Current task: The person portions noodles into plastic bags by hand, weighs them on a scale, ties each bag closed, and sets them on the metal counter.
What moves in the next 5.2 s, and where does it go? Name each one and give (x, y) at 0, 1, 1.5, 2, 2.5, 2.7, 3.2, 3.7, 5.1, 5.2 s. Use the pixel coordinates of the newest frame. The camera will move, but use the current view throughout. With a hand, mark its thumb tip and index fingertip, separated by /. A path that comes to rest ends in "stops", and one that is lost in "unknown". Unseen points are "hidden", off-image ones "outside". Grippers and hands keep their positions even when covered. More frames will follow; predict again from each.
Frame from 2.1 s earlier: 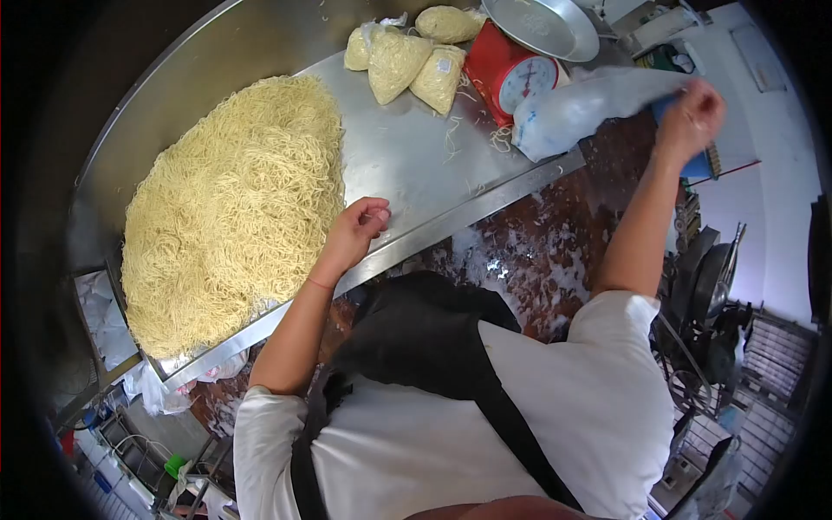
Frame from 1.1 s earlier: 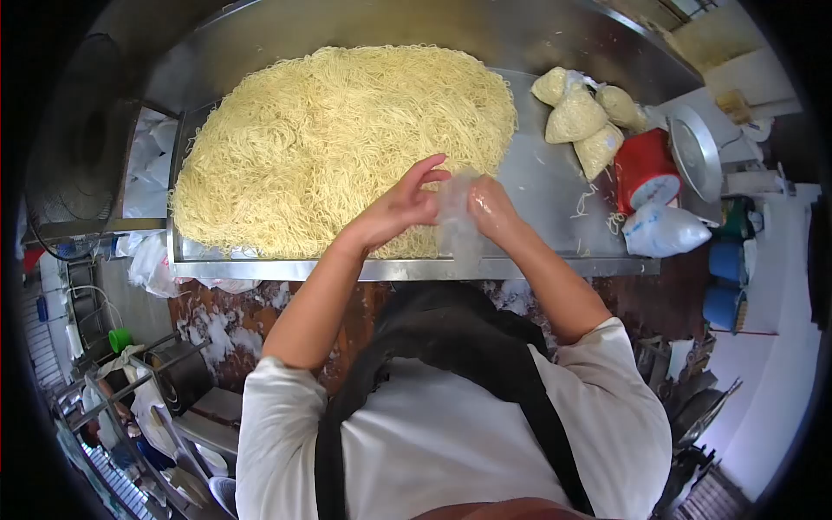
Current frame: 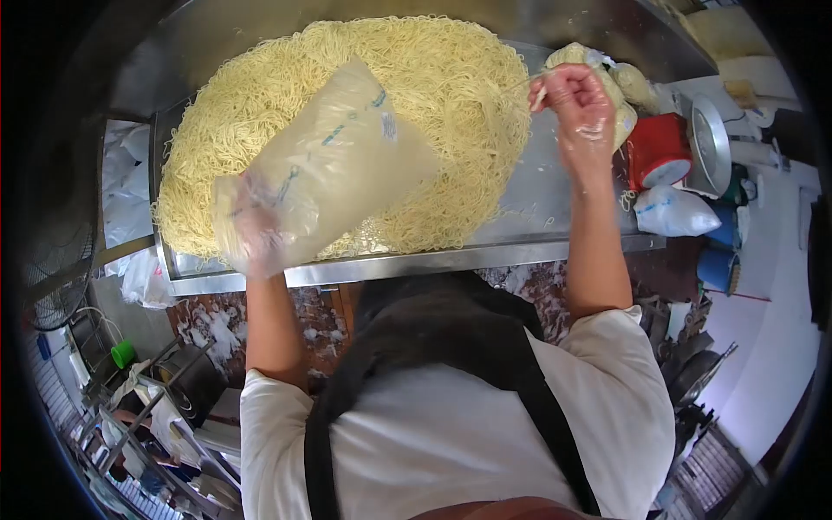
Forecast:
clear plastic bag: (325, 169) (277, 120) (346, 25) (326, 87) (324, 131) (320, 131) (315, 146) (345, 151) (329, 149) (319, 154)
handful of yellow noodles: hidden (511, 91) (420, 86) (325, 96) (321, 132) (318, 134) (312, 149) (345, 148) hidden hidden
left hand: (256, 190)/(254, 173) (207, 135)/(216, 124) outside (367, 170)/(362, 165) (353, 166)/(353, 162) (340, 171)/(334, 167) (352, 150)/(356, 153) (314, 140)/(303, 119) (305, 154)/(312, 152) (290, 161)/(297, 156)
right hand: (546, 77)/(544, 76) (524, 77)/(535, 57) (622, 22)/outside (327, 115)/(325, 107) (341, 141)/(329, 102) (365, 160)/(345, 116) (359, 151)/(354, 139) (396, 150)/(380, 126) (353, 165)/(354, 157) (354, 161)/(359, 155)

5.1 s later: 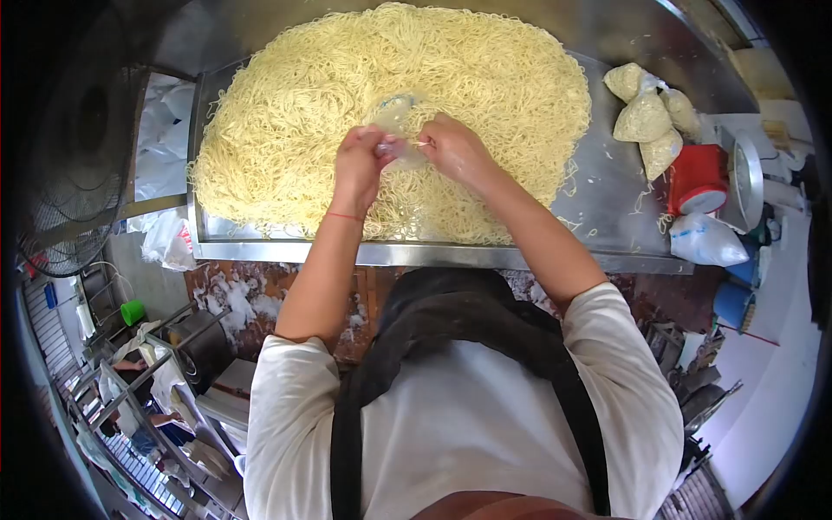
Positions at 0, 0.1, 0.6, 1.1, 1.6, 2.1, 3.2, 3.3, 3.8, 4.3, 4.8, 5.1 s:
clear plastic bag: (400, 127) (388, 131) (390, 133) (388, 137) (404, 127) (424, 134) (394, 120) (389, 113) (396, 113) (386, 106) (407, 143) (383, 156)
small clump of thick noodle strands: hidden hidden hidden (640, 93) (638, 187) stops
left hand: (375, 129)/(382, 128) (358, 133)/(365, 130) (374, 129)/(376, 130) (363, 133)/(367, 136) (395, 109)/(404, 113) (430, 151)/(421, 121) (368, 138)/(381, 106) (383, 151)/(372, 117) (446, 146)/(444, 155) (406, 108)/(413, 119) (412, 136)/(407, 103) (384, 142)/(388, 117)
right hand: (423, 148)/(424, 140) (426, 143)/(431, 139) (414, 146)/(412, 144) (689, 104)/(671, 84) (471, 155)/(452, 113) (456, 147)/(442, 115) (568, 112)/(554, 85) (521, 111)/(495, 81) (397, 117)/(387, 94) (395, 123)/(387, 114) (470, 157)/(461, 118) (423, 140)/(402, 94)

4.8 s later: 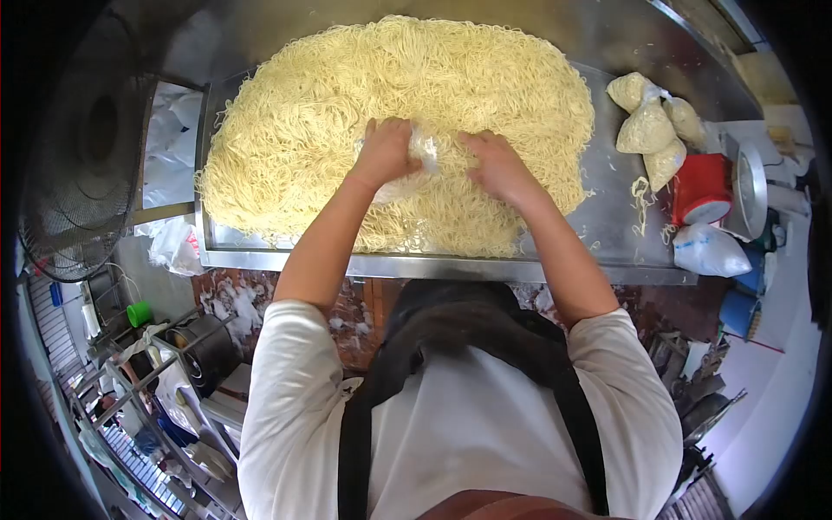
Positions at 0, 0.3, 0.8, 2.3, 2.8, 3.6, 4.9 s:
clear plastic bag: (410, 159) (385, 174) (337, 164) (376, 135) (387, 137) (362, 167) (778, 224)
left hand: (415, 151)/(409, 118) (386, 160)/(389, 135) (329, 154)/(337, 123) (330, 117)/(343, 125) (394, 142)/(387, 126) (309, 131)/(332, 137) (787, 196)/(775, 191)
right hand: (472, 173)/(463, 134) (425, 157)/(403, 111) (528, 94)/(525, 72) (351, 150)/(351, 153) (395, 152)/(399, 142) (401, 134)/(397, 117) (735, 290)/(736, 279)

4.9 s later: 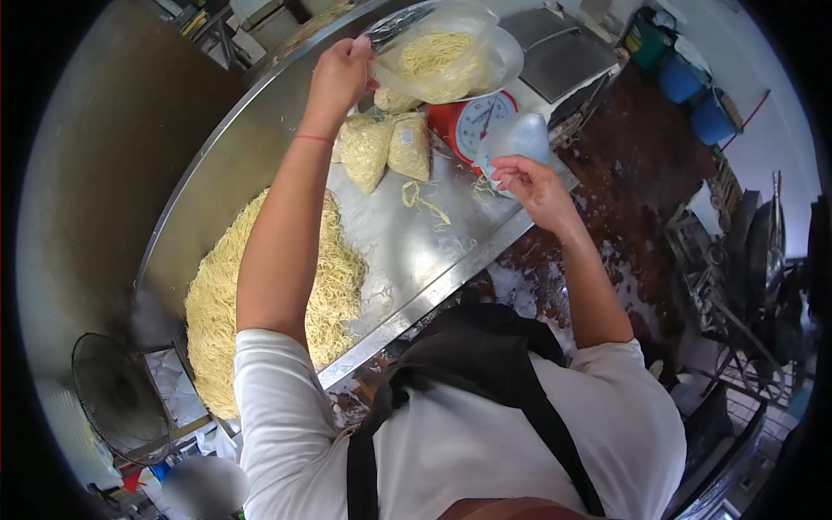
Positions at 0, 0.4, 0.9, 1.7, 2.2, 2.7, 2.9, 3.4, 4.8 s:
clear plastic bag: (435, 55) (440, 70) (437, 53) (403, 261) (400, 262) (397, 283) (387, 238) (380, 257) (397, 255)
left hand: (368, 41)/(372, 60) (450, 49)/(404, 22) (371, 29)/(378, 32) (332, 271)/(340, 269) (362, 261)/(368, 254) (337, 297)/(349, 290) (296, 258)/(318, 257) (366, 288)/(369, 291) (389, 278)/(390, 271)
right hand: (502, 177)/(494, 165) (512, 186)/(503, 174) (460, 159)/(451, 110) (396, 283)/(384, 254) (369, 291)/(368, 266) (368, 268)/(368, 270) (328, 288)/(327, 282) (373, 279)/(375, 282) (378, 275)/(380, 273)

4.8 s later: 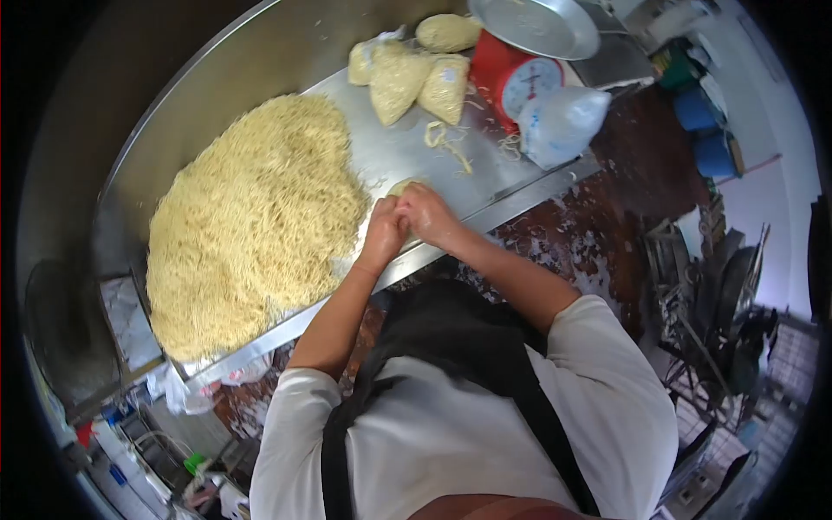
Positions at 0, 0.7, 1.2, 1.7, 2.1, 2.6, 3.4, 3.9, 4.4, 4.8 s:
clear plastic bag: (406, 195) (396, 56) stops
clear plastic bag: hidden (582, 110) (578, 112) (334, 243) (249, 285) (240, 324) (147, 230) (165, 249) (201, 260) (204, 262)
handful of yellow noodles: hidden hidden hidden hidden hidden hidden (150, 294) (182, 241) (209, 257) (201, 269)
left hand: (410, 216)/(412, 209) (405, 109)/(398, 76) (321, 252)/(323, 237) (228, 275)/(256, 263) (235, 299)/(230, 288) (200, 325)/(197, 319) (126, 234)/(122, 233) (171, 287)/(162, 282) (208, 286)/(205, 283) (211, 289)/(208, 286)
right hand: (402, 209)/(405, 207) (608, 99)/(611, 97) (645, 110)/(640, 108) (324, 271)/(322, 258) (245, 265)/(235, 240) (256, 194)/(251, 165) (146, 288)/(124, 274) (176, 239)/(176, 229) (211, 260)/(203, 246) (234, 268)/(223, 252)

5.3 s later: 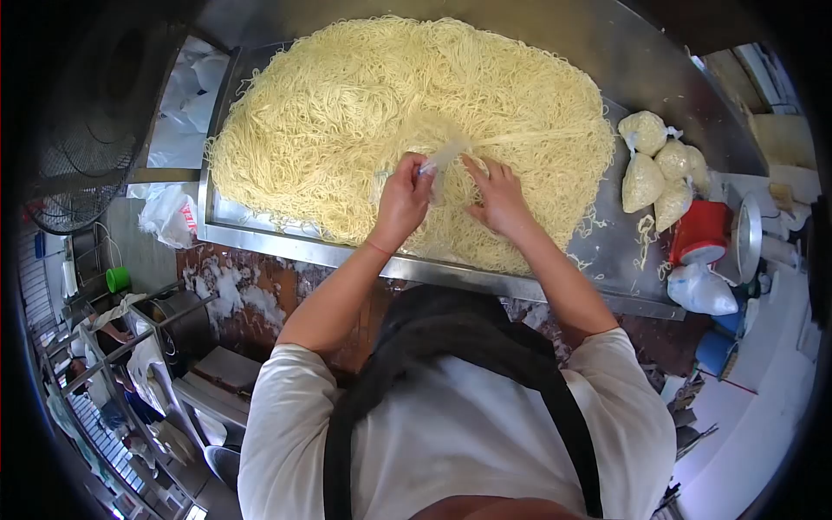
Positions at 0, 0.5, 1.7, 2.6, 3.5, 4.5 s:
clear plastic bag: (422, 162) (462, 172) (350, 142) (378, 177) (355, 208) (412, 164)
left hand: (426, 173)/(427, 170) (448, 172)/(452, 144) (333, 170)/(342, 141) (352, 134)/(355, 129) (351, 173)/(361, 143) (410, 163)/(409, 134)
right hand: (469, 195)/(462, 156) (479, 194)/(479, 165) (510, 141)/(492, 113) (409, 193)/(406, 151) (388, 168)/(390, 146) (555, 136)/(543, 105)

